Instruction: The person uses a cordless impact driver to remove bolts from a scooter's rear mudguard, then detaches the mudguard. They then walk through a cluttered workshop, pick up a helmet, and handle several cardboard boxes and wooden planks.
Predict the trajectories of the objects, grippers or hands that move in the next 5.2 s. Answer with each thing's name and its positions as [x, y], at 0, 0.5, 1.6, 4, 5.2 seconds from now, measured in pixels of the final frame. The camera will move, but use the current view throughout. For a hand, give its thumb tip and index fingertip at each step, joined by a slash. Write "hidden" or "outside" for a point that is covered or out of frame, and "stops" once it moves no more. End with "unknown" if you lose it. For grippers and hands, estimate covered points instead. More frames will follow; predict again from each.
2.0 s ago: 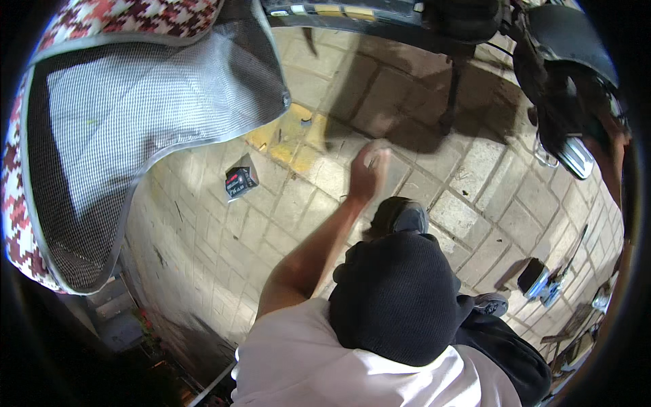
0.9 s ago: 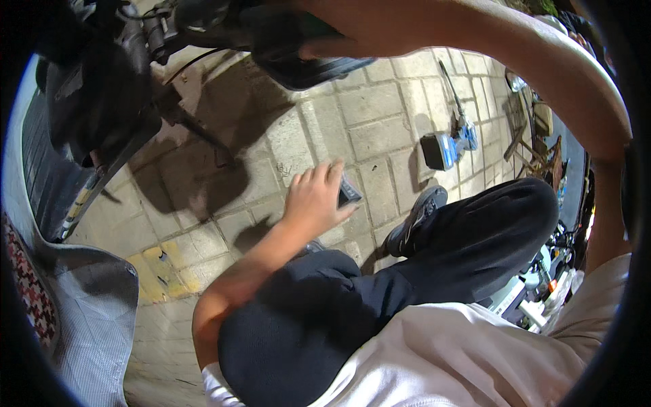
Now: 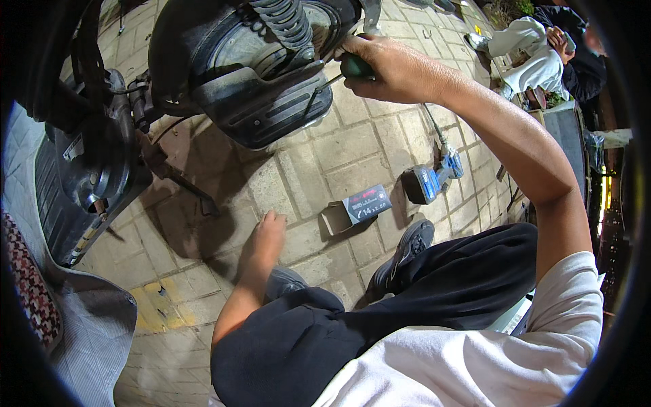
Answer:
small black inner-tube carton: [360, 208] [360, 208] [360, 208] [365, 198] [420, 84]
green-handled screwdriver: [354, 67] [351, 82] [338, 61] [418, 146] [356, 161]
small metal nuts and bolts: hidden hidden [318, 222] [296, 235] [298, 245]
left hand: [284, 224]/[284, 219] [291, 225]/[289, 218] [311, 224]/[314, 211] [307, 233]/[306, 229] [298, 243]/[301, 233]
right hand: [352, 82]/[347, 53] [354, 79]/[330, 68] [329, 84]/[316, 52] [390, 200]/[371, 176] [356, 172]/[357, 154]

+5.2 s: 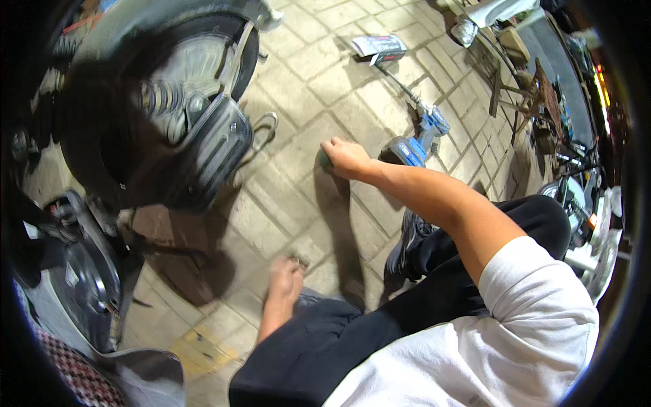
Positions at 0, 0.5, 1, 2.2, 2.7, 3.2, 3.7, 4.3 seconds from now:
green-handled screwdriver: [325, 160] [426, 100] [430, 154] [481, 37] [481, 37] hidden hidden hidden
small metal nuts and bolts: [298, 263] [209, 306] [259, 315] hidden hidden hidden hidden hidden
left hand: [298, 261]/[298, 250] [207, 280]/[211, 282] [232, 282]/[256, 299] [320, 275]/[322, 267] unknown
right hand: [332, 168]/[327, 149] [430, 119]/[430, 107] [421, 164]/[412, 150] [521, 173]/[517, 171] unknown

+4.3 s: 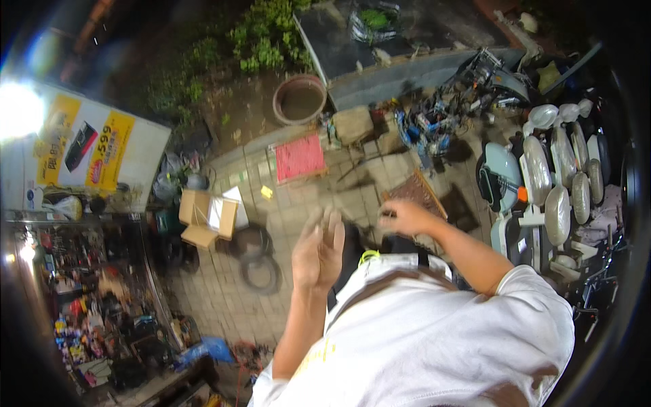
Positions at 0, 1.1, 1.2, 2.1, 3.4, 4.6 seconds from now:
small metal nuts and bolts: hidden [258, 112] [263, 103] [269, 84] hidden hidden
oval dashboard display with green panel: hidden hidden hidden hidden [417, 43] [398, 93]
left hand: [314, 233]/[318, 213] [248, 113]/[257, 108] [253, 106]/[262, 103] [242, 107]/[254, 105] [280, 157]/[279, 160] [316, 81]/[321, 88]
right hand: [381, 223]/[383, 213] [284, 113]/[282, 102] [272, 110]/[268, 103] [272, 81]/[271, 85] [417, 91]/[418, 98] [412, 114]/[412, 115]

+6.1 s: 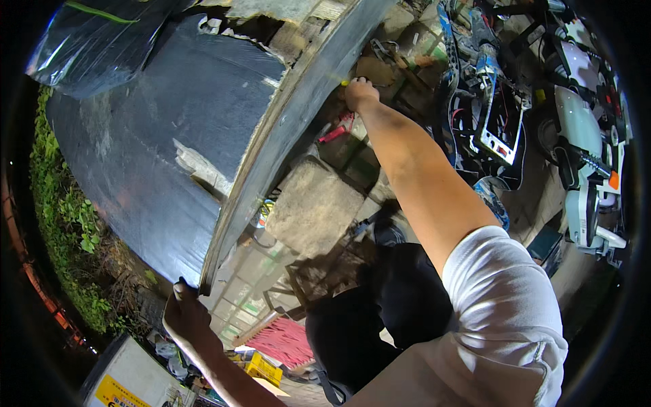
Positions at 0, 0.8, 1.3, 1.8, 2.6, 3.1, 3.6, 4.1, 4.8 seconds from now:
black-covered plywood lid: [173, 112] [162, 67] [85, 105] [161, 208] [158, 197] [156, 187] [114, 165] [52, 159] [142, 111]
yellow-handled screwdriver: [346, 83] [329, 132] [194, 170] hidden hidden hidden hidden [221, 177] hidden
long dark metal tool: [356, 230] [356, 230] [356, 230] [356, 230] [365, 205] [364, 200] [324, 271] [336, 267] hidden
left hand: [173, 280]/[191, 298] [149, 278]/[182, 271] [86, 342]/[118, 344] [147, 278]/[178, 267] [173, 276]/[205, 268] [169, 265]/[202, 264] [136, 306]/[157, 293] [91, 330]/[120, 317] [159, 264]/[175, 257]
right hand: [347, 92]/[354, 87] [349, 130]/[350, 123] [241, 197]/[248, 189] [320, 218]/[327, 190] [357, 220]/[356, 215] [354, 220]/[356, 216] [342, 268]/[338, 260] [299, 229]/[310, 221] [509, 168]/[505, 152]

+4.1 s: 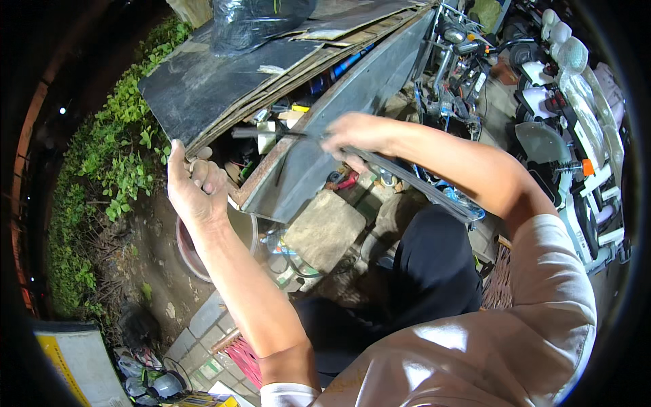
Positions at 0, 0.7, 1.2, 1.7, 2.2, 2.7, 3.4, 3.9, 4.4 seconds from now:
black-covered plywood lid: [259, 61] [262, 81] [305, 45] stops
blue patterned fairing shell with black interior: [448, 112] [448, 112] [444, 165] [422, 138] stops
small blue patterned plastic cover: hidden hidden hidden hidden hidden hidden [435, 63] [433, 68] [424, 111]
left hand: [172, 142]/[201, 150] [215, 184]/[225, 190] [197, 196]/[214, 211] [201, 202]/[213, 213] [205, 200]/[214, 210] [208, 205]/[223, 216] [276, 159]/[257, 158] [363, 279]/[349, 284] [394, 151]/[406, 187]
right hand: [324, 145]/[329, 148] [453, 150]/[449, 144] [472, 201]/[462, 201] [441, 191]/[440, 188] [455, 178]/[461, 178] [432, 168]/[430, 130] [454, 92]/[453, 65] [455, 111]/[446, 85] [446, 130]/[435, 113]

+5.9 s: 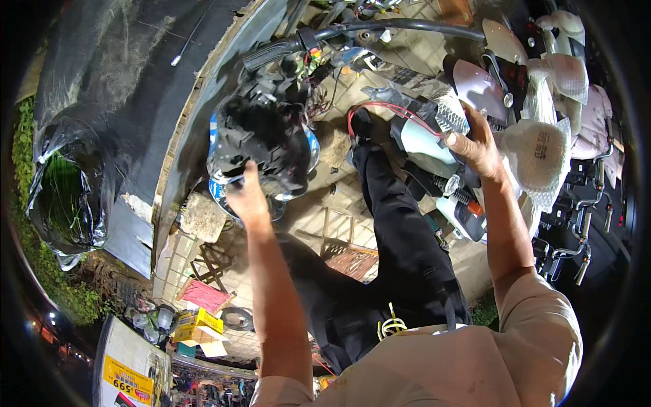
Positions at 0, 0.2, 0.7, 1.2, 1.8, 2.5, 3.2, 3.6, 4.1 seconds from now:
blue patterned fairing shell with black interior: [262, 142] [254, 151] [236, 150] [235, 145] [239, 143] [251, 129] [261, 132] [265, 142] [268, 117]
blue and silver metal bracket with red wire: [422, 97] [396, 124] [317, 192] [306, 154] stops
black handlebar with wiring: [361, 27] [361, 27] [361, 27] [361, 27] [361, 27] [361, 27] [377, 31] [377, 42] [395, 52]
left hand: [247, 159]/[240, 164] [241, 174]/[230, 177] [224, 172]/[212, 182] [224, 167]/[212, 174] [227, 163]/[221, 173] [233, 155]/[221, 150] [247, 149]/[232, 159] [248, 159]/[235, 163] [259, 125]/[237, 120]
right hand: [443, 138]/[440, 112] [404, 155]/[406, 140] [324, 225]/[330, 208] [316, 118]/[318, 115] [311, 102]/[311, 104] [277, 106]/[280, 90] [290, 53]/[269, 76] [275, 78]/[269, 88] [293, 102]/[279, 103]

